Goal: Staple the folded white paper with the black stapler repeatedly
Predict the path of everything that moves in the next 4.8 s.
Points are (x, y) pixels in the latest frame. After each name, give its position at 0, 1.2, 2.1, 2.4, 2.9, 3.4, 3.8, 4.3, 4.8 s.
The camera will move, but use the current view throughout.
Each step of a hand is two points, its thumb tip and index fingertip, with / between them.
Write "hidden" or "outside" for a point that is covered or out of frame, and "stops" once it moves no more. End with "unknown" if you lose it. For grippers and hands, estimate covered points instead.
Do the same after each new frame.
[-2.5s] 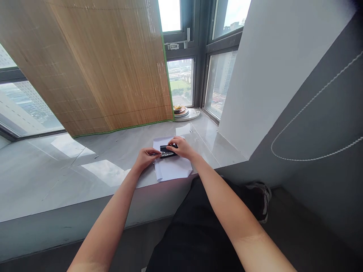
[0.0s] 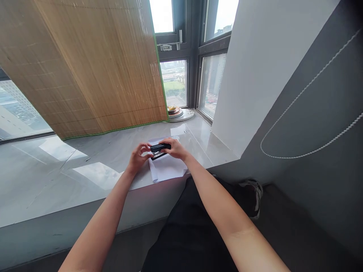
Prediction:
black stapler: (160, 150) (189, 143) (183, 144) (183, 143) (183, 143) (183, 144) (183, 145) (186, 142) (178, 140)
left hand: (155, 155)/(149, 150) (178, 160)/(183, 151) (176, 160)/(182, 152) (177, 162)/(183, 154) (176, 163)/(183, 155) (177, 162)/(183, 154) (176, 163)/(183, 154) (177, 162)/(182, 152) (153, 130)/(156, 138)
right hand: (162, 151)/(157, 146) (191, 144)/(185, 138) (188, 145)/(181, 139) (189, 145)/(180, 138) (189, 144)/(179, 140) (189, 145)/(178, 141) (189, 148)/(177, 143) (194, 142)/(186, 136) (180, 145)/(178, 137)

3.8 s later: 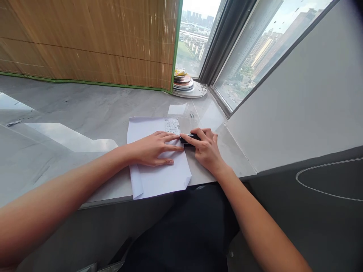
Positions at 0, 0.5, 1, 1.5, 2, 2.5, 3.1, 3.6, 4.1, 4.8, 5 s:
black stapler: (190, 140) (196, 135) (187, 131) (181, 141) (164, 143) (164, 143) (164, 143) (164, 143) (164, 143) (161, 138) (161, 139)
folded white paper: (158, 157) (158, 157) (158, 157) (180, 157) (190, 156) (135, 160) (109, 167) (158, 158) (164, 157) stops
left hand: (173, 163)/(185, 151) (174, 162)/(184, 147) (146, 102)/(149, 117) (125, 90)/(122, 111) (103, 83)/(99, 105) (9, 63)/(37, 92) outside/(31, 91) (52, 72)/(68, 98) (135, 110)/(117, 116) (151, 129)/(156, 125) (151, 127)/(156, 123)
right hand: (195, 143)/(179, 132) (204, 136)/(195, 124) (185, 137)/(185, 124) (181, 147)/(181, 143) (187, 121)/(187, 114) (130, 120)/(138, 110) (104, 133)/(97, 129) (153, 130)/(145, 125) (160, 129)/(150, 125) (155, 148)/(160, 134) (164, 143)/(160, 135)

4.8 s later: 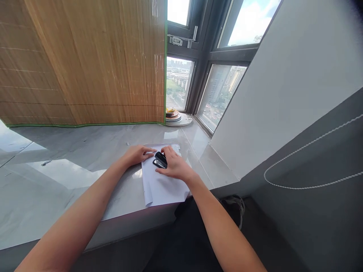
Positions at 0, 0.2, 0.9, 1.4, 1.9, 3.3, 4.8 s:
small strip of staples: hidden hidden hidden hidden hidden (141, 142) (131, 143)
left hand: (153, 154)/(156, 151) (152, 153)/(155, 150) (151, 153)/(155, 150) (151, 153)/(155, 150) (149, 152)/(154, 150) (142, 140)/(144, 136) (130, 147)/(133, 143)
right hand: (157, 169)/(160, 158) (163, 164)/(160, 159) (168, 150)/(165, 149) (181, 149)/(184, 159) (182, 150)/(179, 159) (161, 160)/(163, 153) (189, 144)/(187, 144)

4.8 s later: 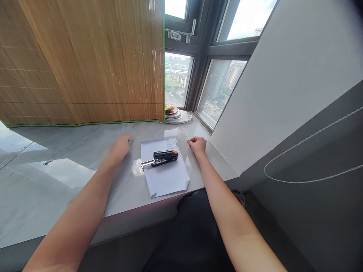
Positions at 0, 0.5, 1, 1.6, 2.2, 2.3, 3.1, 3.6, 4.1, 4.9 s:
black stapler: (164, 157) (164, 157) (164, 157) (166, 152) (168, 148) (169, 149) (174, 145) (166, 152) (196, 147) (193, 152)
small strip of staples: (131, 141) (130, 140) (139, 137) hidden hidden hidden hidden hidden hidden hidden
left hand: (130, 144)/(133, 141) (131, 144)/(132, 144) (145, 138)/(142, 139) (156, 142)/(154, 139) (162, 152)/(160, 151) (162, 152)/(160, 151) (158, 151)/(157, 150) (161, 156)/(159, 146) (167, 156)/(168, 152) (175, 172)/(184, 160)
right hand: (189, 140)/(187, 140) (189, 138)/(186, 137) (184, 139)/(182, 139) (165, 156)/(165, 151) (168, 152)/(168, 147) (167, 153)/(168, 147) (173, 150)/(174, 144) (164, 158)/(164, 151) (191, 150)/(192, 145) (189, 153)/(185, 145)

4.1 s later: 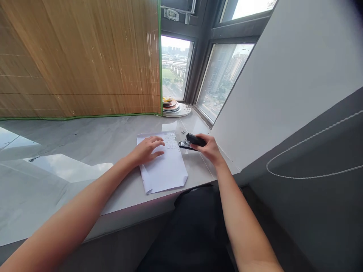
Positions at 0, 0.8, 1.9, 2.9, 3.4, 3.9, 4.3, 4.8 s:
black stapler: (194, 142) (190, 147) (184, 149) (170, 154) (189, 154) (120, 168) stops
folded white paper: (162, 162) (162, 162) (162, 162) (171, 164) (189, 163) (180, 165) (116, 182) (117, 183)
left hand: (164, 152)/(165, 147) (172, 168)/(182, 156) (172, 167)/(181, 155) (139, 128)/(136, 140) (116, 120)/(109, 133) (40, 121)/(58, 134) (70, 131)/(61, 145) (79, 157)/(79, 164)
right hand: (189, 145)/(190, 140) (187, 148)/(183, 140) (185, 148)/(175, 147) (172, 157)/(167, 148) (189, 148)/(187, 143) (170, 140)/(169, 132) (115, 149)/(117, 138) (120, 160)/(109, 159)

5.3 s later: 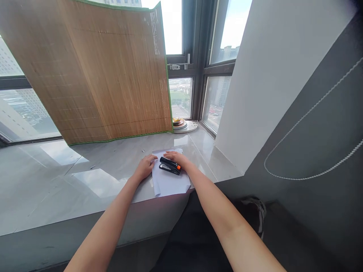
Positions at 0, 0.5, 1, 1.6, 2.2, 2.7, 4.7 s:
black stapler: (170, 165) (168, 163) (168, 165) (168, 165) (168, 165) (161, 158) (167, 162)
left hand: (153, 161)/(157, 160) (154, 162)/(158, 160) (153, 161)/(157, 160) (153, 159)/(156, 161) (152, 159)/(155, 159) (136, 156)/(141, 154) (147, 170)/(155, 164)
right hand: (170, 158)/(163, 158) (171, 166)/(169, 161) (175, 155)/(176, 160) (179, 159)/(188, 161) (177, 156)/(185, 160) (161, 161)/(160, 158) (153, 170)/(148, 173)

